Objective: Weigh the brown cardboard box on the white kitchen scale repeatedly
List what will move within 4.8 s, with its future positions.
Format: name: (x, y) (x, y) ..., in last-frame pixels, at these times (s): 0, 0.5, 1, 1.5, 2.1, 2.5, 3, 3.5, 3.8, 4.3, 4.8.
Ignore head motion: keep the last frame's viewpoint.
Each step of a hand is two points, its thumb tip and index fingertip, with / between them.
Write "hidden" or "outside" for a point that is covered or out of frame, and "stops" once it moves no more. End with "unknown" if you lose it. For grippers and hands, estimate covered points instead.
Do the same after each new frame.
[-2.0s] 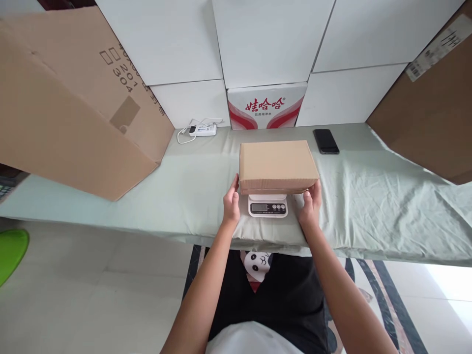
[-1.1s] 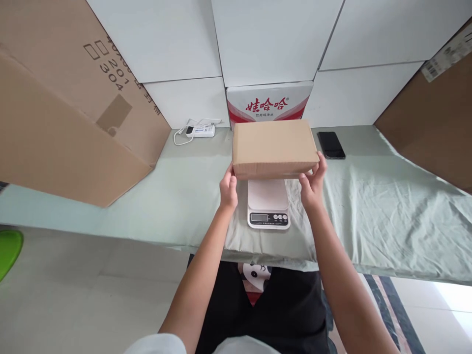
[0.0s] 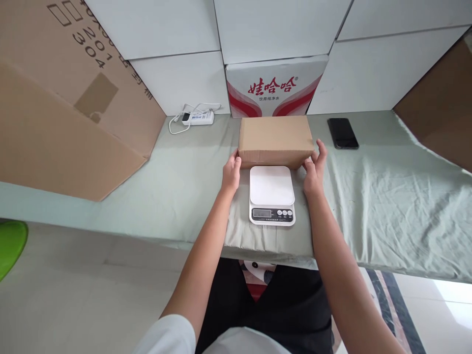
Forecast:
brown cardboard box: (276, 141) (275, 141) (274, 141) (275, 141) (286, 146) (289, 168) (289, 168) (288, 168) (288, 156) (278, 136) (277, 140)
left hand: (239, 155)/(242, 148) (241, 154)/(244, 147) (241, 154)/(244, 146) (241, 154)/(247, 149) (235, 177)/(246, 163) (237, 189)/(247, 180) (229, 187)/(234, 171) (238, 190)/(243, 170) (231, 184)/(241, 166) (237, 149)/(246, 147) (238, 148)/(247, 148)

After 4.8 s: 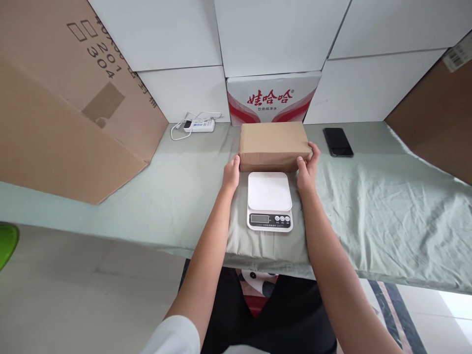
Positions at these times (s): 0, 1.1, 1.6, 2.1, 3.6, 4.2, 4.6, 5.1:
brown cardboard box: (274, 147) (275, 144) (275, 144) (274, 143) (279, 135) (276, 146) stops
right hand: (296, 159)/(306, 143) (299, 152)/(309, 135) (298, 151)/(304, 137) (297, 152)/(302, 136) (307, 161)/(324, 129) (297, 156)/(308, 137) (314, 154)/(325, 130) (300, 155)/(310, 137)

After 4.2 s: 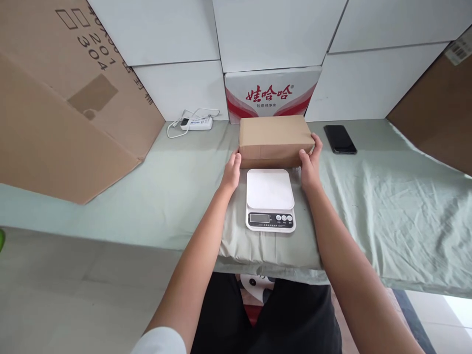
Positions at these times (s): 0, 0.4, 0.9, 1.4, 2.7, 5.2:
brown cardboard box: (276, 142) (275, 141) (275, 141) (275, 141) (287, 167) (273, 142)
left hand: (238, 151)/(243, 147) (223, 149)/(225, 140) (235, 150)/(240, 145) (237, 150)/(243, 145) (240, 199)/(244, 175) (234, 149)/(238, 144)
right hand: (299, 151)/(310, 133) (317, 149)/(327, 124) (301, 150)/(311, 132) (300, 151)/(307, 134) (317, 193)/(336, 167) (301, 153)/(310, 134)

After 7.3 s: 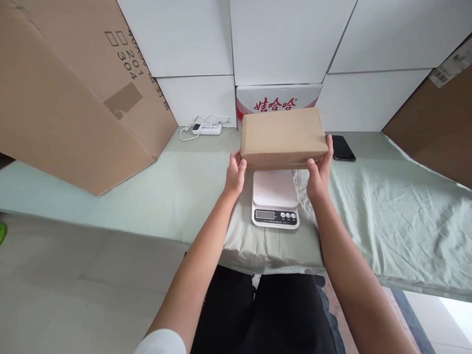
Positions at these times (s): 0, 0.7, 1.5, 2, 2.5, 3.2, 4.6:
brown cardboard box: (283, 138) (283, 168) (288, 137) (277, 145) (278, 147) (279, 145) (284, 167)
left hand: (244, 159)/(244, 148) (240, 187)/(241, 169) (237, 158)/(243, 144) (240, 148)/(249, 146) (213, 143)/(218, 138) (245, 150)/(253, 147) (230, 188)/(246, 170)
right hand: (309, 160)/(328, 133) (321, 188)/(335, 163) (304, 171)/(337, 138) (290, 163)/(312, 138) (326, 157)/(357, 137) (295, 161)/(311, 137) (319, 189)/(328, 163)

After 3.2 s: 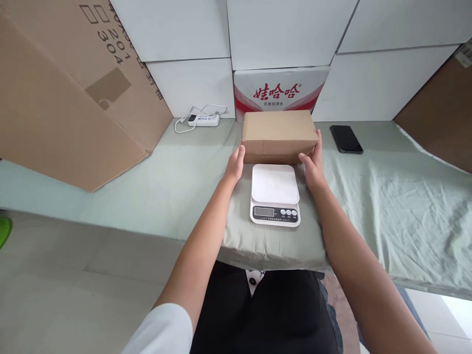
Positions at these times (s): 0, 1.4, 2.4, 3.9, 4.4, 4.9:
brown cardboard box: (280, 137) (285, 161) (281, 138) (283, 134) (292, 164) (291, 162)
left hand: (243, 142)/(251, 139) (226, 185)/(243, 164) (243, 145)/(250, 139) (232, 152)/(239, 141) (240, 181)/(247, 168) (242, 183)/(249, 167)
right hand: (297, 154)/(315, 126) (322, 185)/(334, 156) (305, 148)/(318, 127) (320, 162)/(335, 130) (330, 193)/(345, 165) (332, 194)/(350, 163)

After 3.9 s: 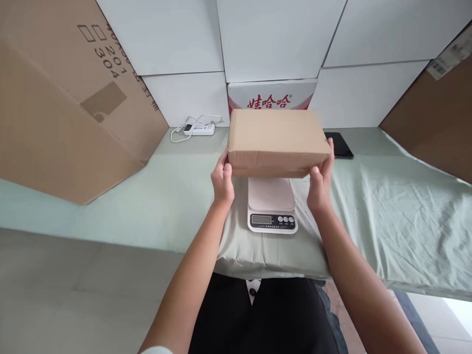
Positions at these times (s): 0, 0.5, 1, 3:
brown cardboard box: (277, 143) (287, 172) (286, 170) (276, 142)
left hand: (228, 162)/(235, 151) (237, 190)/(243, 177) (238, 192)/(244, 175) (232, 147)/(244, 139)
right hand: (313, 169)/(325, 139) (325, 199)/(337, 171) (327, 200)/(341, 170) (307, 153)/(310, 136)

